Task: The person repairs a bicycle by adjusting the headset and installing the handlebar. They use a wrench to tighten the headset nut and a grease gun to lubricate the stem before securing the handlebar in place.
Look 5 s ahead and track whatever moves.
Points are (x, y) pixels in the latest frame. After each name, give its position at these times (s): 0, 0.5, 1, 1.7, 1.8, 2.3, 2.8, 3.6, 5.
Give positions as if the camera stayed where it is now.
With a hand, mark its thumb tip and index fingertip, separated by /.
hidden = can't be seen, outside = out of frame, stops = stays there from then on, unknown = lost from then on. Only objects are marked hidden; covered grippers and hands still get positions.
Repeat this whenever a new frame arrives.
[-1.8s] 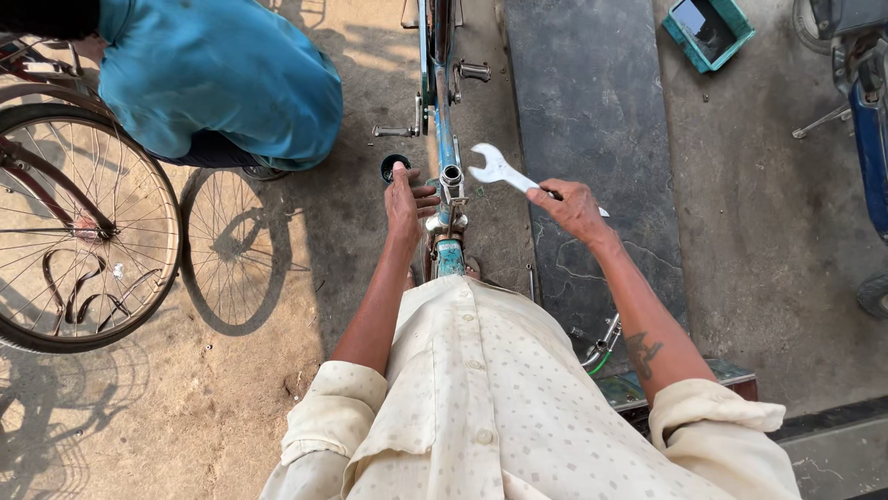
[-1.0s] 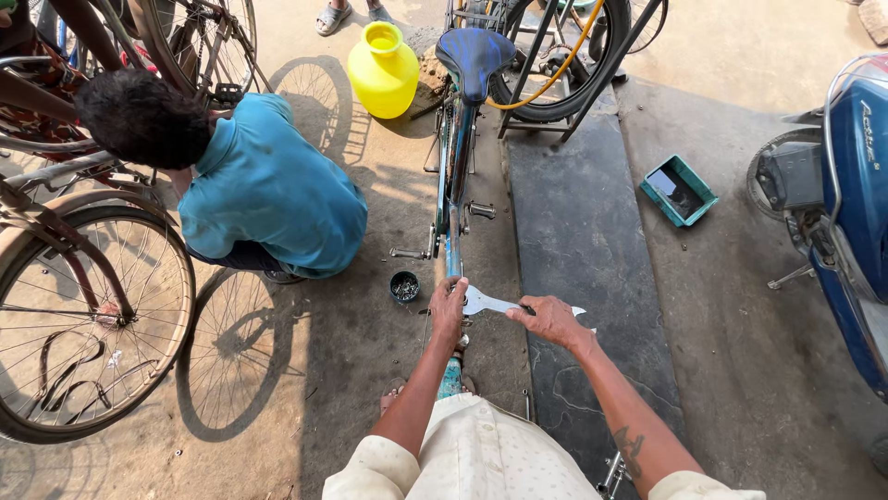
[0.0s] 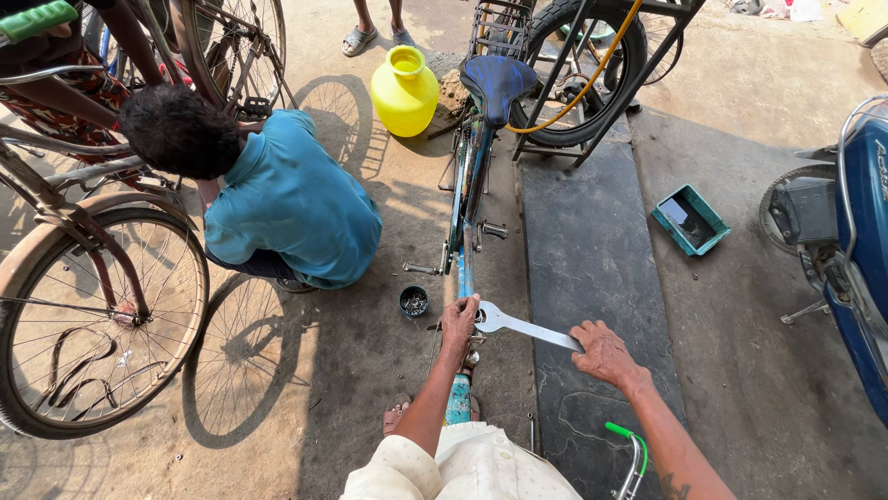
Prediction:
large silver open-ended wrench: (544, 335) (557, 340) (561, 333) (532, 331) (528, 335) (535, 324) (534, 315) (533, 319) (526, 327)
left hand: (479, 288)/(484, 298) (463, 284)/(479, 292) (439, 284)/(456, 286) (449, 285)/(462, 289) (450, 286)/(463, 292) (461, 291)/(468, 300) (466, 293)/(464, 297) (447, 291)/(459, 298) (460, 289)/(486, 304)
right hand: (576, 358)/(576, 342) (582, 371)/(586, 354) (549, 377)/(549, 374) (526, 351)/(532, 350) (524, 353)/(533, 352) (545, 334)/(548, 330) (542, 322)/(538, 317) (538, 328)/(538, 320) (516, 331)/(536, 339)

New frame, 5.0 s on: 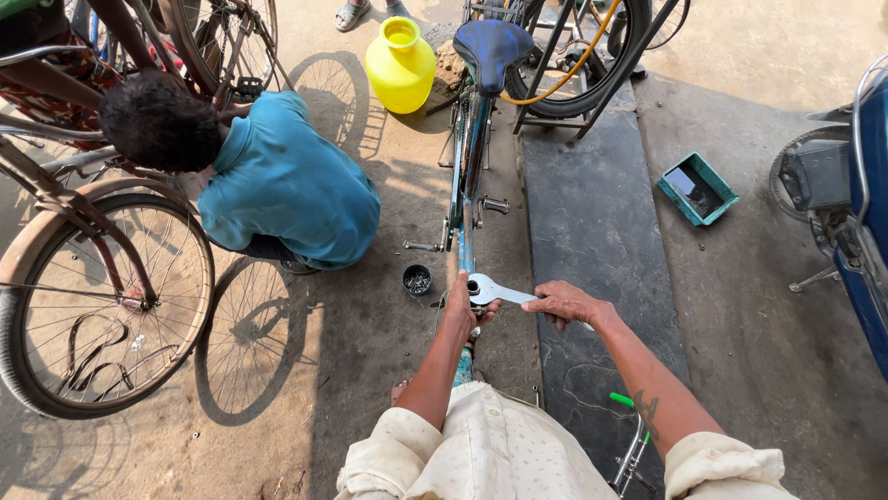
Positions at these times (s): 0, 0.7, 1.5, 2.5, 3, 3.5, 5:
large silver open-ended wrench: (527, 300) (528, 300) (534, 297) (579, 334) (527, 370) (365, 373) outside
left hand: (461, 264)/(487, 279) (443, 276)/(473, 283) (435, 286)/(462, 293) (451, 249)/(478, 273) unknown
right hand: (517, 303)/(537, 312) (511, 308)/(532, 316) (506, 314)/(526, 322) (514, 330)/(514, 342) (466, 366)/(469, 365) (351, 372)/(354, 372) (532, 498)/outside

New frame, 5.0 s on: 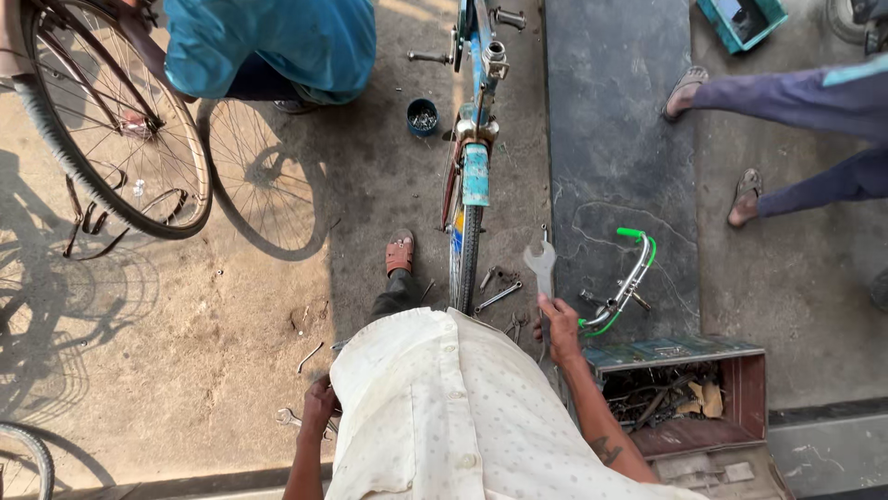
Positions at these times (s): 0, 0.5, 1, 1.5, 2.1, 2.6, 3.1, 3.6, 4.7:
large silver open-ended wrench: (545, 294) (545, 296) (537, 332) (519, 287) stops
left hand: (342, 365)/(346, 363) (356, 327)/(358, 322) (312, 352)/(312, 350) (340, 343)/(340, 341) (341, 311)/(342, 313) (264, 374)/(267, 370) (342, 425)/(343, 426) (324, 332)/(323, 331) (335, 212)/(335, 216)
right hand: (541, 297)/(540, 309) (536, 304)/(537, 304) (532, 327)/(533, 330) (504, 349)/(503, 338) (521, 265)/(521, 259) (478, 132)/(482, 113) (474, 155)/(481, 140) (508, 106)/(493, 109) (505, 390)/(500, 394)

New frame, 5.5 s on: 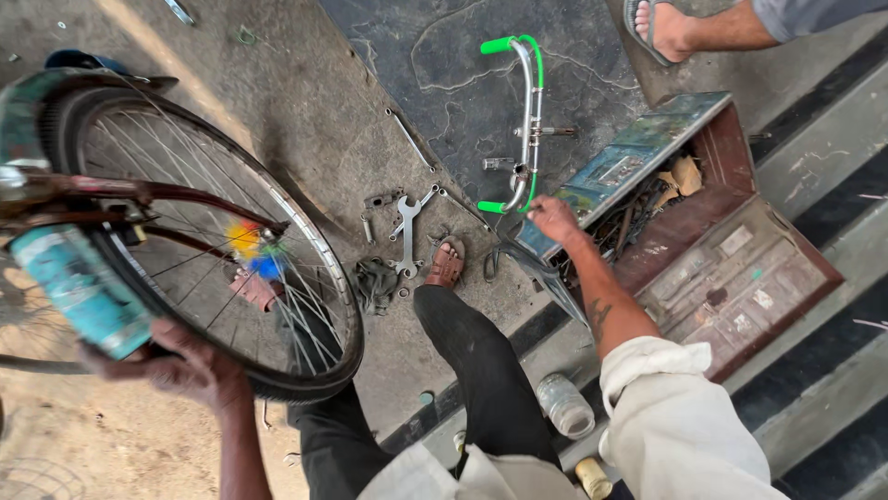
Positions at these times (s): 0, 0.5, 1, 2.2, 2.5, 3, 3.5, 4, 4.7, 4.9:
chrome handlebar with green grips: (531, 131) (532, 130) (436, 184) outside outside (134, 482) (209, 482) outside outside (174, 491)
left hand: (159, 328)/(83, 348) (151, 329)/(62, 361) (224, 284)/(137, 294) outside (132, 466)/(204, 344) (116, 457)/(81, 419) (222, 422)/(182, 406) (207, 438)/(161, 425) (220, 428)/(176, 403) (171, 456)/(128, 412)
right hand: (525, 207)/(527, 196) (514, 157)/(525, 152) (471, 218)/(483, 210) outside outside outside unknown

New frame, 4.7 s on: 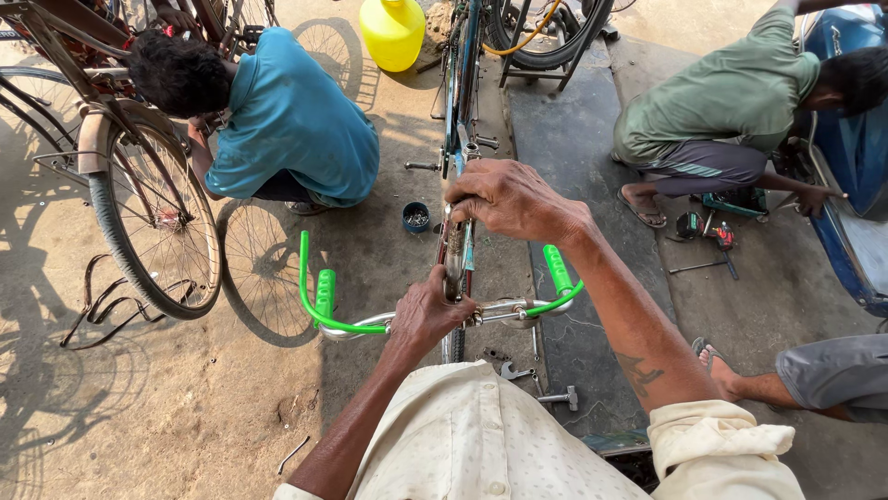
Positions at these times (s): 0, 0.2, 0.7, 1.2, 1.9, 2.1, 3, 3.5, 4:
chrome handlebar with green grips: (455, 314) (459, 300) (475, 206) (511, 220) (469, 241) (462, 250) (476, 251) (484, 252) (485, 253)
left hand: (470, 305)/(452, 289) (467, 289)/(454, 271) (474, 187)/(465, 177) (514, 195)/(496, 183) (462, 221)/(453, 210) (447, 234)/(438, 222) (466, 234)/(452, 222) (476, 232)/(464, 218) (477, 236)/(467, 222)
right hand: (456, 218)/(451, 200) (486, 202)/(478, 185) (507, 244)/(499, 229) (520, 232)/(518, 215) (643, 191)/(664, 170) (619, 162)/(624, 126) (501, 257)/(494, 243) (496, 245)/(487, 249) (497, 259)/(488, 250)

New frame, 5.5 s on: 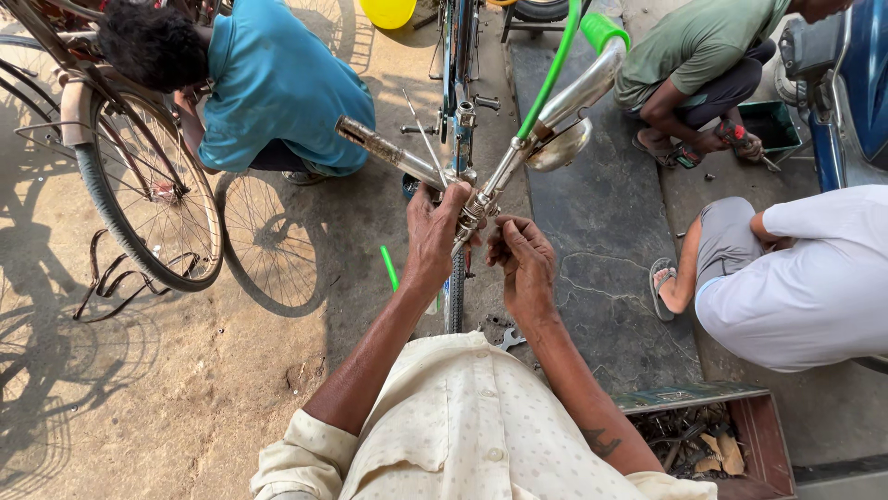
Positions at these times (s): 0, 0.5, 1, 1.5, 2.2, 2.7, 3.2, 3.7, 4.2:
chrome handlebar with green grips: (476, 211) (466, 213) (465, 223) (472, 225) (483, 217) (481, 174) (506, 149) (455, 129) (448, 115)
left hand: (463, 186)/(461, 188) (450, 194)/(449, 192) (453, 206)/(446, 199) (459, 208)/(451, 200) (475, 197)/(462, 189) (461, 165)/(476, 170) (426, 182)/(418, 158) (416, 158)/(434, 73) (421, 118)/(447, 78)
right hand: (513, 225)/(499, 222) (505, 226)/(500, 216) (489, 221)/(485, 221) (494, 223)/(489, 219) (509, 241)/(489, 230) (467, 267)/(479, 222) (546, 211)/(550, 181) (568, 159)/(542, 117) (558, 122)/(539, 107)

